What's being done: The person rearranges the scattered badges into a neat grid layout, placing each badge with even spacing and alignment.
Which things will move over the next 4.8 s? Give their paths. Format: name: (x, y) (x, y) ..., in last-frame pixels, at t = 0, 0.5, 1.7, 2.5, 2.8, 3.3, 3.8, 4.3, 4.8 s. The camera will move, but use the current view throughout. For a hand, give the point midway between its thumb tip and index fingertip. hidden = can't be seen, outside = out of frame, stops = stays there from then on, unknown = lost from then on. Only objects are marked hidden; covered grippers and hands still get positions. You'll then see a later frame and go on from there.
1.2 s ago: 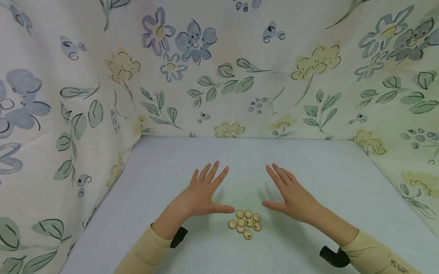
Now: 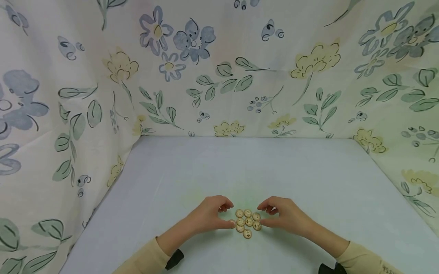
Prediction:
round wooden badge: (257, 225) (257, 225) (255, 225) (240, 181) (233, 166) (227, 159) stops
left hand: (233, 219) (232, 226) (230, 228) stops
right hand: (260, 218) (257, 227) (254, 229) (239, 183) (233, 168) (228, 160) (227, 160) (229, 159) (242, 175)

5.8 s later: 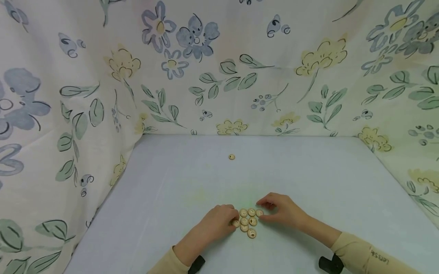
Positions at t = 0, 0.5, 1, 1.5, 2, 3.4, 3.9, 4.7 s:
round wooden badge: (259, 213) (259, 213) (259, 213) (259, 213) hidden (258, 207) (256, 187) (251, 162)

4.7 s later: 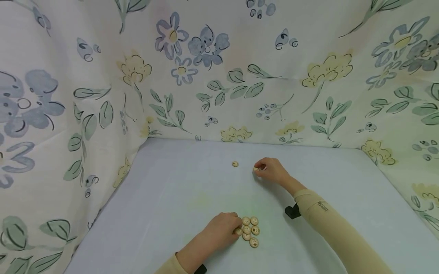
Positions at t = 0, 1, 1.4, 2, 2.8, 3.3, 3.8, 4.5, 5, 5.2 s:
right hand: (255, 170) (252, 167) (252, 166) (255, 169) (258, 211) (258, 226) (256, 239) (254, 243) stops

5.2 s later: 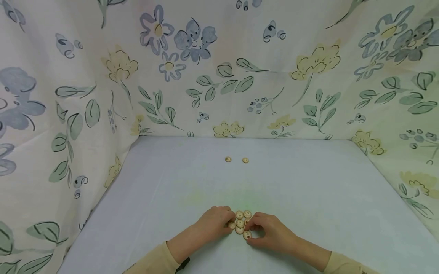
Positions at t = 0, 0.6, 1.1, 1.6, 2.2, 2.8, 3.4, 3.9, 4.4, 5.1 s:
round wooden badge: (247, 235) (247, 235) (248, 234) (254, 217) (264, 191) (263, 168) (263, 162) stops
right hand: (246, 238) (247, 238) (249, 236) (254, 220) (264, 193) (264, 169) (263, 161) stops

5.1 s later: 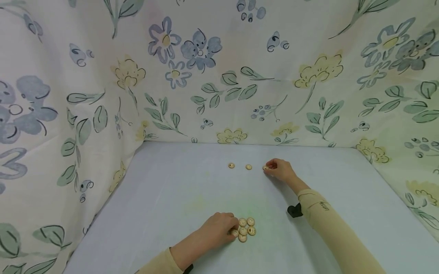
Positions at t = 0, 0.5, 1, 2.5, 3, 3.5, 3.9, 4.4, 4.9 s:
round wooden badge: (251, 231) (251, 231) (251, 231) (252, 230) (252, 231) (252, 230) (252, 226) (247, 210) (238, 193)
right hand: (267, 169) (268, 172) (261, 190) (251, 234) (250, 234) (251, 234) (251, 228) (247, 213) (237, 196)

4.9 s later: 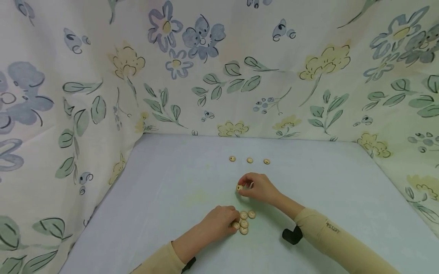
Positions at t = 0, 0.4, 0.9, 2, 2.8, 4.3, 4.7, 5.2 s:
round wooden badge: (239, 187) (236, 179) (231, 174) stops
right hand: (239, 190) (235, 181) (230, 176) (231, 175) (249, 184) (257, 215) (255, 217) (253, 217)

